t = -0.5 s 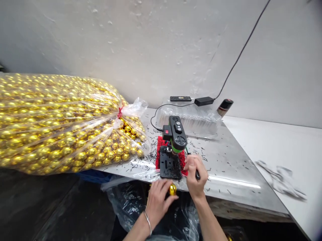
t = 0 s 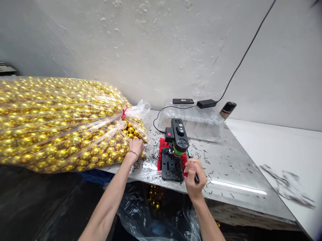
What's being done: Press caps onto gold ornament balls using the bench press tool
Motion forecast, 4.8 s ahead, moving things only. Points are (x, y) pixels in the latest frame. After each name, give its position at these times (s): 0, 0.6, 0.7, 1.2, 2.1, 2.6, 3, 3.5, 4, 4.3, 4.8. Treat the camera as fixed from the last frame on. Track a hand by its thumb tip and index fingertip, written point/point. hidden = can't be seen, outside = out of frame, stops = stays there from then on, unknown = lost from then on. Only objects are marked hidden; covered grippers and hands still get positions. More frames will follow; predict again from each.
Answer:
gold ornament ball: hidden (149, 154) (157, 158) (171, 163) (173, 164) (173, 163) (170, 170) hidden hidden hidden hidden
gold ornament ball: hidden hidden hidden hidden hidden hidden hidden hidden hidden (144, 149) (169, 160)
black press lever handle: (196, 177) (195, 178) (195, 178) (195, 178) (192, 181) (190, 180) (202, 171) (197, 177) stops
left hand: (145, 144)/(144, 146) (149, 153)/(149, 148) (158, 158)/(157, 153) (173, 166)/(173, 159) (176, 167)/(174, 161) (176, 166)/(174, 160) (174, 176)/(172, 166) (149, 155)/(152, 152) (148, 140)/(147, 141) (145, 148)/(146, 145) (171, 161)/(168, 157)
right hand: (191, 165)/(186, 174) (190, 166)/(186, 173) (190, 166)/(186, 174) (190, 167)/(186, 174) (189, 173)/(183, 176) (188, 172)/(183, 176) (195, 158)/(191, 168) (192, 164)/(188, 172) stops

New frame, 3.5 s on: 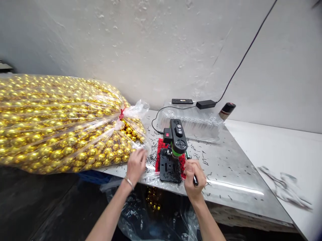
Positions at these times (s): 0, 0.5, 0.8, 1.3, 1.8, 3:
gold ornament ball: hidden hidden (141, 150) (167, 161) (171, 165) (169, 196)
left hand: (146, 156)/(150, 153) (147, 141)/(145, 141) (143, 150)/(143, 146) (169, 163)/(167, 158) (172, 168)/(171, 160) (169, 202)/(170, 187)

